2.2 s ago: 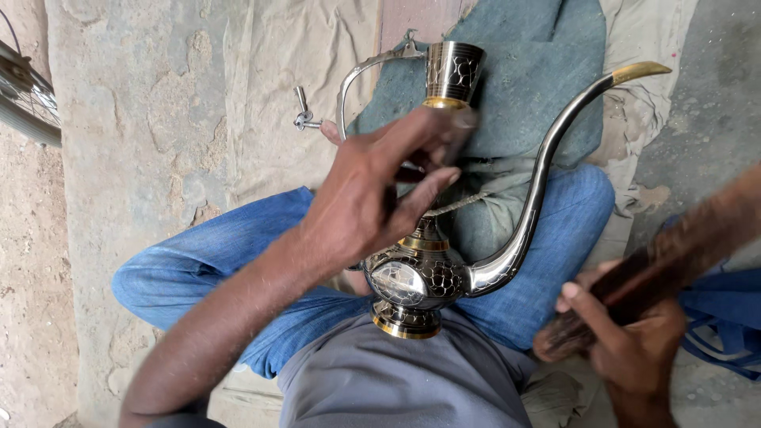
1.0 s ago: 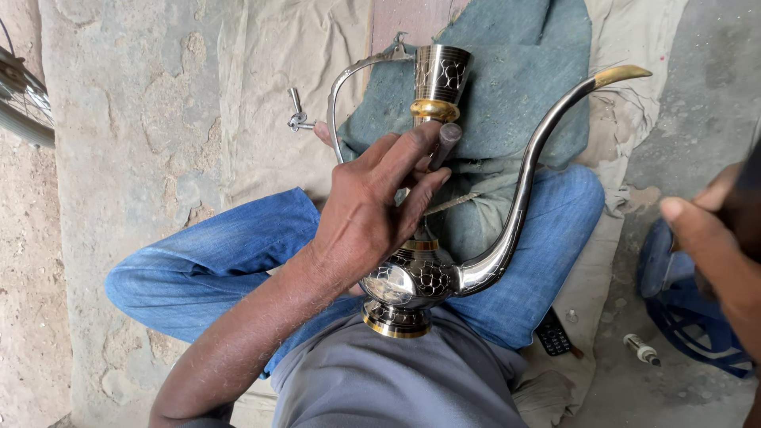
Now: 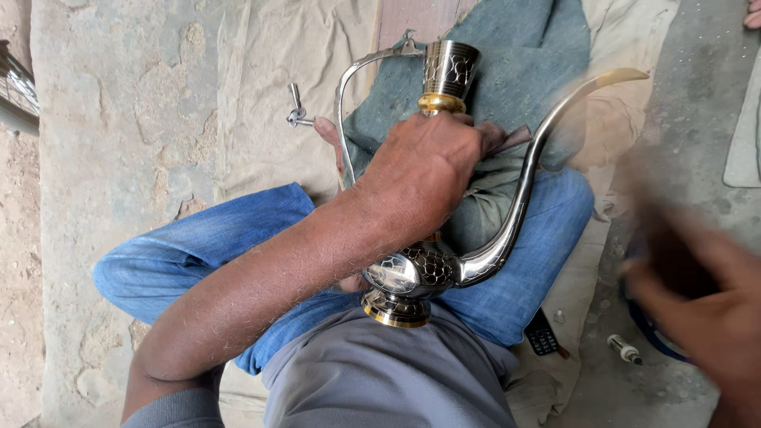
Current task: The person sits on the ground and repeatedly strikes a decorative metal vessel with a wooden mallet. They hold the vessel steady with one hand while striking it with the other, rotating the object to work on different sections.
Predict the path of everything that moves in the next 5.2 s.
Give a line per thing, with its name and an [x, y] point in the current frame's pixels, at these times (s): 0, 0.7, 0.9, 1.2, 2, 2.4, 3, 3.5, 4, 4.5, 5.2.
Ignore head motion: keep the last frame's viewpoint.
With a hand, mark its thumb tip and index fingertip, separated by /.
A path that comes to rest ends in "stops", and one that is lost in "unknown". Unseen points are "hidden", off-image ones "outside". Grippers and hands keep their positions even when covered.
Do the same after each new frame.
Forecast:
wooden stick mallet: [648, 214] [619, 214] [607, 226] [594, 228] [658, 213] [658, 242] [647, 262] outside outside outside outside
small metal chisel: [509, 140] [372, 192] [367, 196] [453, 110] [594, 131] [605, 153] [580, 192] [533, 116] [477, 74] [449, 80] [555, 106]
engraved metal ewer: [422, 247] [423, 231] [424, 238] [421, 231] stops
left hand: [464, 148]/[504, 127] [357, 218]/[366, 184] [351, 229]/[359, 187] [446, 154]/[458, 109] [544, 146]/[556, 138] [582, 156]/[584, 135] [569, 164]/[569, 155] [488, 116]/[543, 85] [472, 125]/[465, 60] [465, 128]/[446, 83] [504, 108]/[558, 72]
right hand: [633, 264]/[659, 234] [515, 247]/[548, 230] [522, 255]/[553, 235] [530, 265]/[550, 237] [571, 254]/[601, 234] [574, 275]/[595, 258] [569, 282]/[592, 274] [653, 208]/[747, 137] [756, 94]/outside [695, 25]/outside [688, 196]/[741, 164]

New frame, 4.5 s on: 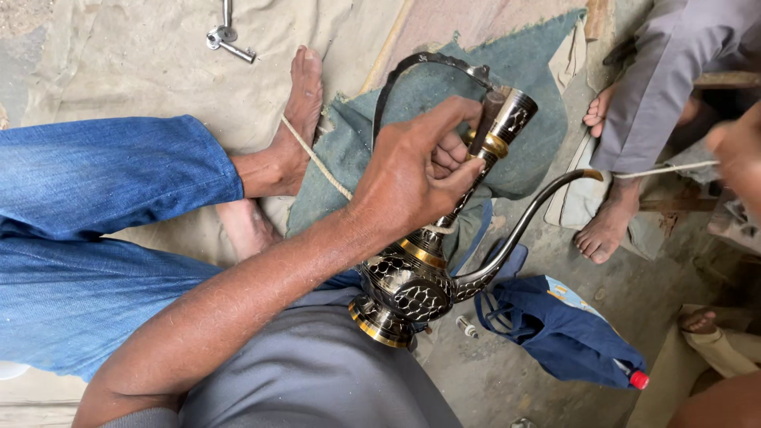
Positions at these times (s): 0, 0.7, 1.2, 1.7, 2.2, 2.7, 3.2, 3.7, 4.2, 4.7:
wooden stick mallet: [667, 179] [659, 257] [572, 261] [590, 330] [625, 317] [634, 345] [618, 306] [620, 252] [749, 132] [619, 75]
small metal chisel: [485, 122] [552, 180] [555, 206] [533, 239] [549, 188] [550, 215] [539, 215] [521, 186] [512, 143] [478, 119]
left hand: [480, 169]/[485, 125] [512, 163]/[562, 155] [543, 188]/[549, 188] [523, 212]/[543, 226] [509, 193]/[551, 180] [509, 194]/[559, 214] [510, 183]/[567, 210] [495, 202]/[542, 169] [490, 175]/[516, 120] [475, 163]/[477, 114]
right hand: [633, 158]/[668, 133] [593, 263]/[624, 252] [518, 286]/[538, 276] [504, 295]/[521, 307] [528, 319]/[564, 298] [528, 320]/[549, 329] [535, 310]/[554, 315] [613, 305]/[661, 284] [696, 246]/[704, 253] [625, 121]/[643, 95]

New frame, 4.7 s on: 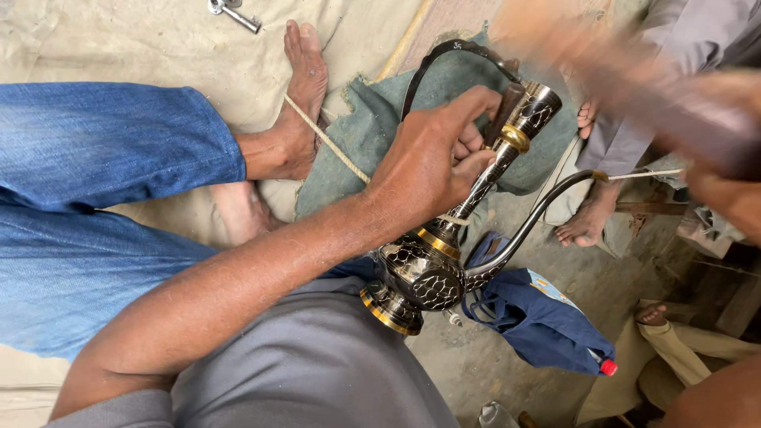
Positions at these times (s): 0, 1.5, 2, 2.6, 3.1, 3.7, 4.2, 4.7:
wooden stick mallet: [636, 83] [657, 201] [591, 225] [636, 287] [673, 329] [668, 348] [729, 248] [734, 164]
small metal chisel: [502, 115] [563, 171] [560, 182] [550, 204] [544, 216] [549, 163] [544, 166] [542, 155]
left hand: [493, 158]/[502, 110] [534, 164]/[560, 159] [529, 163]/[556, 165] [511, 196]/[558, 191] [510, 207]/[558, 205] [521, 187]/[555, 152] [511, 194]/[556, 156] [509, 183]/[549, 141]
right hand: [638, 128]/[654, 104] [578, 231]/[605, 213] [549, 258]/[571, 239] [546, 295]/[558, 294] [576, 311]/[595, 316] [615, 325]/[666, 322] [644, 306]/[689, 295] [681, 269]/[709, 241]

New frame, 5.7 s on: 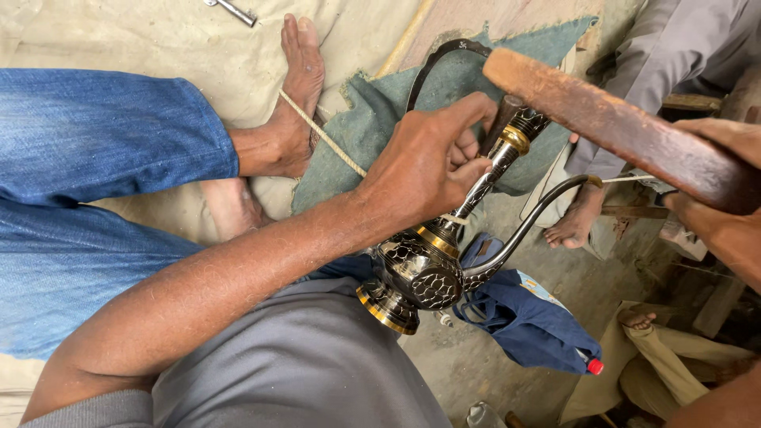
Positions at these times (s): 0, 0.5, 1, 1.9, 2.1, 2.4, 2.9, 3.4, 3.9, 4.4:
wooden stick mallet: [624, 128] [688, 273] [702, 232] [685, 346] [650, 323] [678, 310] [677, 226] [753, 171] [725, 60] [651, 92]
small metal chisel: [499, 125] [541, 158] [542, 165] [535, 221] [530, 227] [554, 171] [531, 153] [524, 152] [484, 125] [487, 121]
left hand: [493, 164]/[501, 125] [505, 184]/[555, 144] [506, 187]/[556, 149] [500, 218]/[556, 220] [497, 219]/[552, 228] [525, 193]/[573, 180] [503, 183]/[539, 136] [499, 182]/[527, 136] [481, 167]/[473, 122] [492, 163]/[487, 129]
right hand: [663, 198]/[685, 143] [625, 266]/[661, 250] [612, 277]/[638, 254] [588, 318]/[604, 325] [579, 322]/[599, 332] [564, 307]/[582, 313] [630, 289]/[685, 242] [677, 271]/[693, 252] [672, 175]/[689, 150] [682, 179]/[707, 157]

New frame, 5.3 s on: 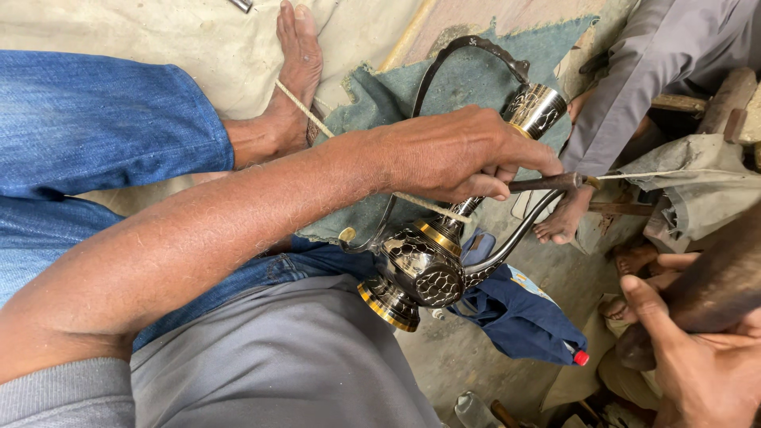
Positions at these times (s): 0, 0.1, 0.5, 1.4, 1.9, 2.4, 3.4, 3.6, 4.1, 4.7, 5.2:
wooden stick mallet: [708, 285] [711, 247] [707, 299] [718, 291] [704, 244] [676, 89] [704, 275] [682, 285] [694, 294] [655, 183] [637, 104]
small metal chisel: [542, 184] [543, 183] [542, 200] [516, 194] [524, 92] [497, 102] [560, 144] [564, 165] [558, 177] [548, 137] [509, 112]
left hand: [506, 207]/[557, 171] [505, 207]/[554, 172] [504, 215]/[560, 185] [497, 214]/[528, 184] [514, 136]/[527, 86] [501, 142]/[493, 101] [523, 167]/[575, 128] [524, 179]/[584, 151] [517, 185]/[583, 167] [518, 162]/[559, 118] [510, 151]/[528, 103]
right hand: [632, 285]/[656, 268] [621, 297]/[642, 275] [634, 297]/[645, 282] [653, 304]/[671, 300] [609, 269]/[632, 265] [701, 167]/[715, 133] [669, 268]/[681, 261] [611, 287]/[663, 260] [614, 296]/[670, 282] [660, 246]/[665, 254] [663, 169]/[672, 169]

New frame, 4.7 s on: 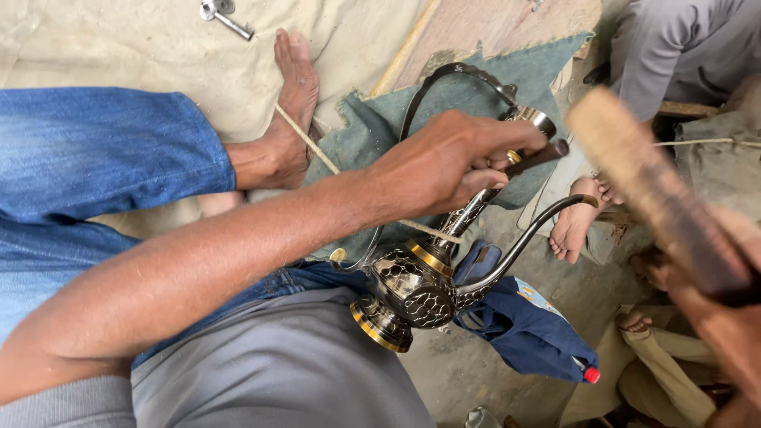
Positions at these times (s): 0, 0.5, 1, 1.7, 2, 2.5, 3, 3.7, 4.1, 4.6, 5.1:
wooden stick mallet: [660, 196] [639, 116] [697, 64] [612, 96] [720, 48] [692, 57] [713, 56] [722, 209] [601, 249] [579, 254] [578, 245]
small metal chisel: [535, 158] [497, 133] [490, 126] [486, 126] [483, 129] [479, 134] [480, 136] [547, 157] [545, 190] [535, 202] [535, 198]
left hand: [508, 182]/[544, 139] [500, 171]/[515, 124] [487, 167]/[488, 123] [486, 170]/[478, 128] [488, 171]/[478, 132] [480, 172]/[476, 133] [483, 173]/[476, 132] [514, 189]/[543, 148] [515, 196]/[558, 172] [509, 195]/[551, 186] [507, 178]/[546, 177]
right hand: [666, 262]/[673, 269] [669, 182]/[679, 182] [668, 144]/[679, 142] [662, 119]/[671, 117] [662, 114]/[671, 111] [674, 127]/[678, 126] [670, 113]/[674, 110] [664, 216]/[670, 188] [528, 264]/[555, 253] [525, 266]/[549, 252] [522, 266]/[538, 247]

